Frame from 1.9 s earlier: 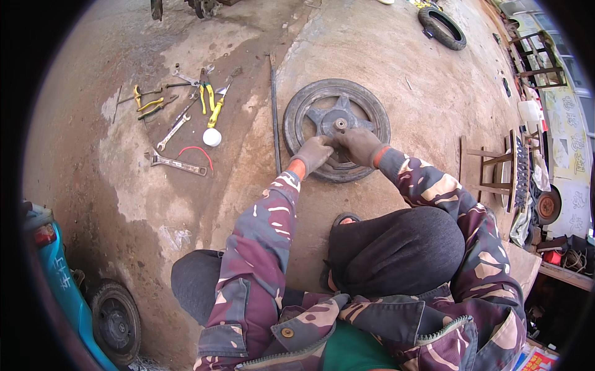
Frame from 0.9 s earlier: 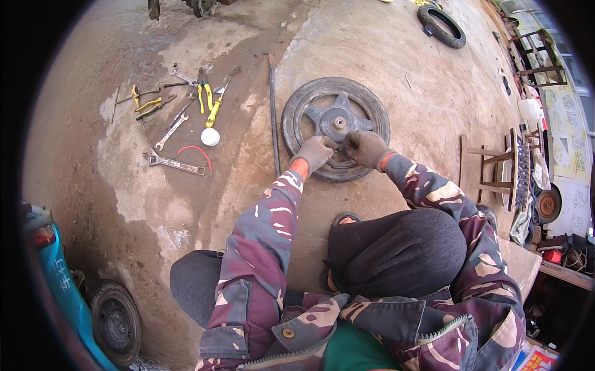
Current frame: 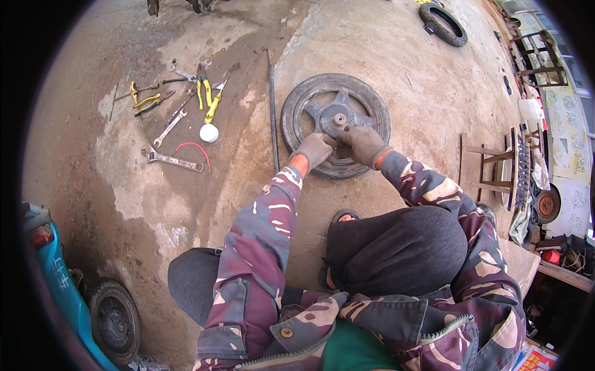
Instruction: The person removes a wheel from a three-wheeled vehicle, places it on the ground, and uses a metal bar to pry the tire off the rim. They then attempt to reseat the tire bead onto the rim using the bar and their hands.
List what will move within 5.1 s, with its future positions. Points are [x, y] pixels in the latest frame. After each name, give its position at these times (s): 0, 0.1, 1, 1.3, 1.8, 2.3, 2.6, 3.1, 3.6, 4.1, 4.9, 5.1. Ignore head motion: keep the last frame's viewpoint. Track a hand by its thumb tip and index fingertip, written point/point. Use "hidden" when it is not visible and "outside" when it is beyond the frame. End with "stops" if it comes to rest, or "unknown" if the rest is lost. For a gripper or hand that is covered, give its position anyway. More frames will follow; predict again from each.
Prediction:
right hand: [343, 146]/[343, 143] [342, 147]/[343, 143] [341, 143]/[340, 143] [342, 141]/[341, 142] [342, 144]/[340, 144] [342, 145]/[340, 144] [342, 145]/[338, 143] [343, 146]/[339, 144] [341, 150]/[336, 148] [351, 139]/[345, 137] [335, 146]/[337, 142] [340, 125]/[342, 123]

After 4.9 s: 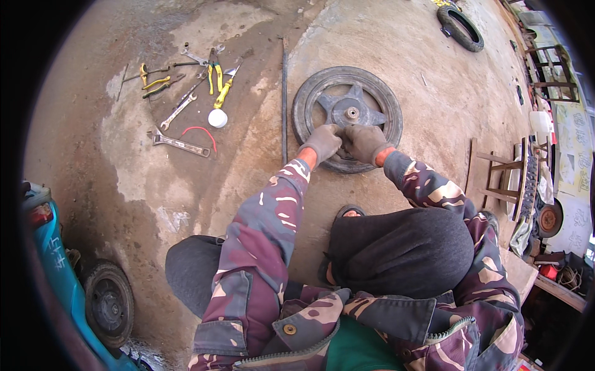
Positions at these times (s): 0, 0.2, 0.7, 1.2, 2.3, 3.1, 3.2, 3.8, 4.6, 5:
right hand: [346, 140]/[347, 136] [352, 119]/[354, 117] [364, 133]/[360, 129] [357, 132]/[353, 129] [354, 139]/[354, 137] [349, 140]/[349, 139] [348, 140]/[349, 138] [347, 142]/[344, 136] [362, 130]/[353, 125] [347, 144]/[346, 140]

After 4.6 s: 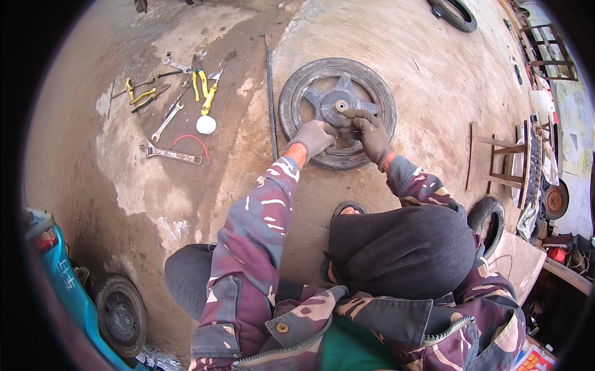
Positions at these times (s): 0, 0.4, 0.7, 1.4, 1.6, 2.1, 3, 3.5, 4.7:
right hand: [354, 123]/[344, 118] [339, 139]/[338, 134] [338, 137]/[340, 134] [350, 131]/[345, 126] [349, 130]/[346, 125] [348, 132]/[343, 128] [347, 132]/[342, 129] [344, 135]/[338, 132] [339, 137]/[335, 131]

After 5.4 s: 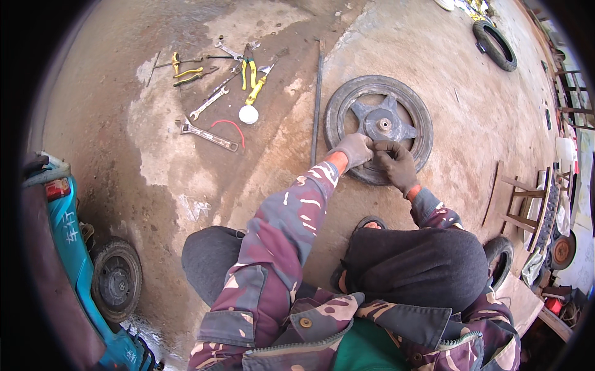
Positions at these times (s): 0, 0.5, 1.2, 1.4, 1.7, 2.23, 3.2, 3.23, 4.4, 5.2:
left hand: [372, 154]/[373, 150] [371, 154]/[374, 151] [372, 154]/[372, 152] [370, 154]/[371, 152] [370, 154]/[370, 151] [369, 153]/[372, 151] [370, 144]/[372, 141] [368, 145]/[371, 142] [292, 157]/[295, 157] [210, 169]/[209, 170]
right hand: [381, 153]/[376, 149] [378, 155]/[377, 149] [380, 153]/[375, 146] [379, 153]/[372, 147] [384, 153]/[374, 147] [390, 146]/[385, 144] [382, 139]/[375, 141] [380, 141]/[374, 142] [285, 186]/[287, 157] [422, 131]/[424, 124]

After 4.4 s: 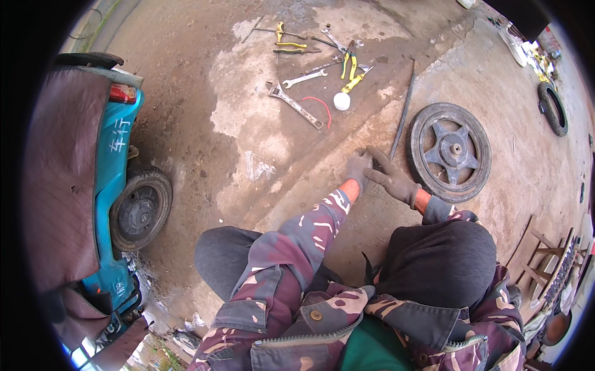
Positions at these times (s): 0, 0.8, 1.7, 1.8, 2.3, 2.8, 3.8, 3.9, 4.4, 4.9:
gray five-spoke wheel with tire: [451, 151] [447, 152] [440, 145] [434, 148] [424, 152] [423, 153] [446, 162] [452, 171] [449, 185] [454, 182]
long metal pry bar: [405, 113] [405, 113] [405, 113] [405, 113] [405, 113] [405, 113] [405, 113] [405, 113] [400, 113] [445, 127]
left hand: [370, 151]/[371, 153] [280, 140]/[277, 141] [420, 115]/[401, 74] [437, 127]/[426, 77] [428, 136]/[425, 98] [428, 137]/[423, 100] [424, 142]/[404, 125] [433, 148]/[411, 129] [389, 158]/[375, 143] [431, 178]/[437, 182]
right hand: [367, 171]/[371, 148] [482, 165]/[483, 160] [475, 159]/[493, 145] [467, 162]/[488, 137] [448, 141]/[453, 108] [447, 138]/[454, 109] [491, 151]/[496, 139] [495, 154]/[498, 147] [493, 176]/[495, 182] [430, 184]/[413, 204]

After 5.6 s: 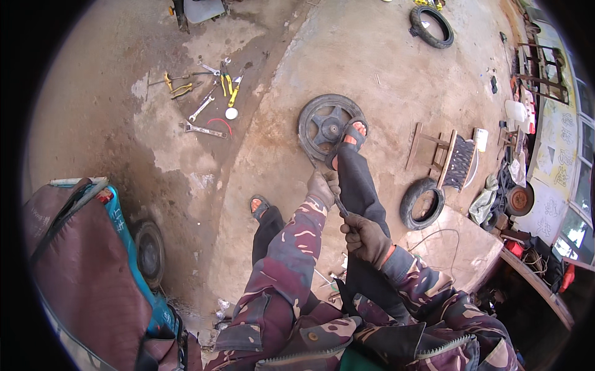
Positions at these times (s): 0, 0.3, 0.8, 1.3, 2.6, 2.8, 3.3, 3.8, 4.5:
long metal pry bar: [333, 195] [345, 161] [339, 130] [354, 130] [351, 128] [349, 126] [344, 117] [353, 93] [388, 87]
left hand: [316, 168]/[328, 173] [328, 150]/[332, 151] [320, 141]/[324, 141] [321, 137]/[329, 137] [320, 140]/[335, 140] [321, 142]/[333, 141] [323, 136]/[340, 137] [332, 117]/[345, 121] [362, 109]/[372, 117]
right hand: [347, 221]/[343, 218] [356, 182]/[349, 178] [346, 154]/[339, 152] [359, 147]/[350, 147] [361, 153]/[352, 152] [360, 156]/[353, 155] [367, 155]/[361, 153] [370, 131]/[362, 131] [399, 124]/[388, 121]

